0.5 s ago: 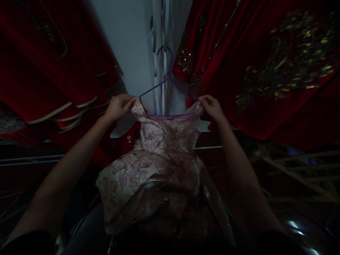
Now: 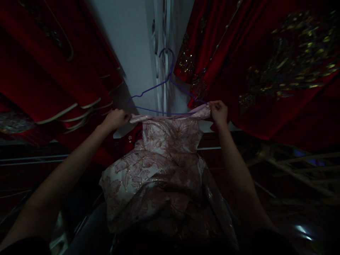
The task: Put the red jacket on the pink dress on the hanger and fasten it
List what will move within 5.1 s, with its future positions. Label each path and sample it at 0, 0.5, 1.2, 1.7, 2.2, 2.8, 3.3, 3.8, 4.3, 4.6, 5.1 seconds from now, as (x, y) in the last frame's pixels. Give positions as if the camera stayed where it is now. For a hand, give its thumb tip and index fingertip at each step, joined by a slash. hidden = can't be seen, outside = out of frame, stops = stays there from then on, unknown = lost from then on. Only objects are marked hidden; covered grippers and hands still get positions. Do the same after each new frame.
red jacket: (129, 142) (129, 142) (129, 142) (129, 142) (129, 142) (129, 142) (129, 142) (129, 142) (129, 142) (126, 138) (129, 120)
left hand: (132, 117)/(128, 120) (167, 117)/(166, 118) (169, 131)/(168, 131) (169, 131)/(167, 132) (171, 132)/(170, 133) (129, 106)/(131, 108) (125, 110)/(129, 113) (143, 94)/(143, 96) (132, 129)/(129, 130) (127, 132)/(124, 131) (134, 84)/(133, 92)
right hand: (210, 103)/(210, 105) (199, 121)/(198, 123) (219, 112)/(217, 113) (226, 106)/(223, 106) (200, 96)/(198, 99) (195, 93)/(196, 96) (195, 92)/(196, 96) (193, 95)/(196, 98) stops

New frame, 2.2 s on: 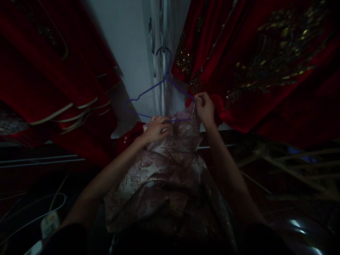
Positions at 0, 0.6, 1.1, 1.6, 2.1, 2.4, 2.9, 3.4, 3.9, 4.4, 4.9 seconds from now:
red jacket: (126, 139) (126, 139) (126, 139) (126, 139) (126, 139) (123, 138) (126, 120) (134, 119) (133, 116) (126, 112) (121, 113)
left hand: (169, 131)/(168, 132) (126, 106)/(129, 107) (123, 110)/(126, 112) (140, 93)/(141, 95) (130, 129)/(127, 130) (125, 132)/(122, 131) (131, 83)/(130, 91) (148, 93)/(140, 90) (153, 79)/(149, 81) (148, 84)/(146, 92) (143, 80)/(142, 87)
right hand: (198, 95)/(196, 98) (193, 92)/(194, 95) (193, 91)/(194, 95) (191, 94)/(193, 97) (190, 94)/(193, 97) (190, 93)/(193, 96) (190, 94)/(193, 97) (190, 92)/(194, 97) (186, 89)/(187, 97) (168, 106)/(171, 109) (158, 102)/(154, 108)

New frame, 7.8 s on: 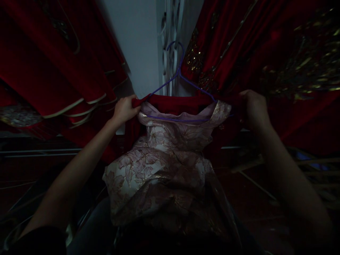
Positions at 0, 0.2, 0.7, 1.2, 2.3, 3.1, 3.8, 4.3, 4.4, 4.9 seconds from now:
left hand: (140, 107)/(138, 104) (140, 108)/(138, 105) (144, 109)/(143, 108) (167, 114)/(165, 112) (172, 119)/(170, 112) (171, 119)/(170, 116) (174, 120)/(173, 118) (174, 119)/(175, 118) (174, 119)/(175, 118) (170, 131)/(172, 122)
right hand: (242, 98)/(234, 96) (245, 114)/(245, 104) (224, 109)/(225, 108) (169, 120)/(166, 124) (180, 126)/(177, 114) (178, 125)/(174, 113) (179, 118)/(175, 110) (176, 117)/(176, 110) (176, 117)/(175, 110) (173, 137)/(178, 121)

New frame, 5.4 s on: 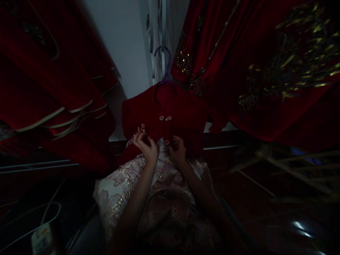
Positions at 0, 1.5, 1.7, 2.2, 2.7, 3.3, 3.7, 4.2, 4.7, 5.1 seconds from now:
red jacket: (166, 113) (165, 119) (164, 119) (165, 119) stops
left hand: (150, 138)/(145, 133) (144, 135)/(143, 130) (144, 134)/(143, 128) (146, 132)/(144, 128) (146, 132)/(143, 127) (146, 132)/(145, 129) (146, 131)/(145, 129) (141, 143)/(132, 139) (146, 150)/(142, 150) (156, 145)/(152, 145)
right hand: (170, 146)/(173, 137) (150, 133)/(147, 128) (150, 132)/(147, 128) (150, 132)/(147, 128) (150, 132)/(146, 129) (149, 130)/(146, 127) (150, 129)/(147, 127) (158, 149)/(159, 144) (165, 148)/(167, 144) (166, 146)/(167, 143)

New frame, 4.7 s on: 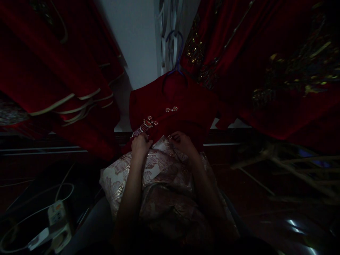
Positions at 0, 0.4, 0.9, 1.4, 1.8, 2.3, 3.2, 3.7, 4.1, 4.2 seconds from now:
left hand: (151, 141)/(148, 141) (161, 137)/(157, 136) (165, 139)/(163, 136) (163, 140)/(162, 136) (160, 140)/(159, 137) (159, 141)/(158, 138) (161, 141)/(159, 138) (155, 140)/(159, 139) (164, 142)/(165, 138) (165, 140)/(164, 138)
right hand: (171, 140)/(172, 136) (171, 139)/(172, 135) (170, 139)/(171, 136) (165, 139)/(169, 137) (163, 138)/(164, 136) (163, 138)/(163, 137) (164, 139)/(164, 137) (168, 138)/(168, 137) stops

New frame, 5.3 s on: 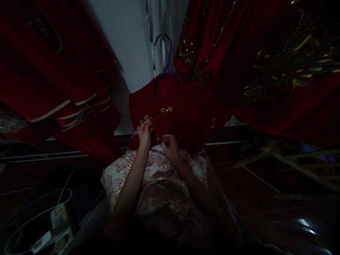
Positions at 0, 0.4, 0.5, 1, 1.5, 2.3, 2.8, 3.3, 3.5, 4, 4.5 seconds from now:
red jacket: (168, 113) (169, 113) (169, 113) (174, 114) (181, 109) (162, 99) (125, 131) stops
pink brocade dress: (161, 183) (161, 183) (161, 183) (161, 183) (161, 183) (161, 169) (162, 171) (164, 170) (165, 170) (164, 171) (165, 174)
purple hanger: (166, 70) (166, 70) (166, 70) (166, 70) (166, 70) (166, 70) (167, 77) (168, 79) (168, 79) (168, 79) (162, 80)
left hand: (149, 122)/(150, 121) (157, 117)/(158, 118) (161, 116)/(160, 114) (167, 111)/(168, 110) (158, 117)/(157, 117) (135, 103)/(135, 94) (136, 99)/(134, 100) (130, 114)/(126, 115) (143, 119)/(142, 119) (175, 121)/(175, 121) (167, 129)/(167, 129)
right hand: (164, 142)/(163, 138) (164, 143)/(164, 138) (165, 143)/(164, 139) (164, 143)/(165, 137) (158, 108)/(171, 98) (200, 96)/(203, 91) (204, 96)/(203, 95) (218, 99)/(214, 99) (214, 114)/(212, 114) (220, 114)/(218, 114) (228, 111)/(225, 111)

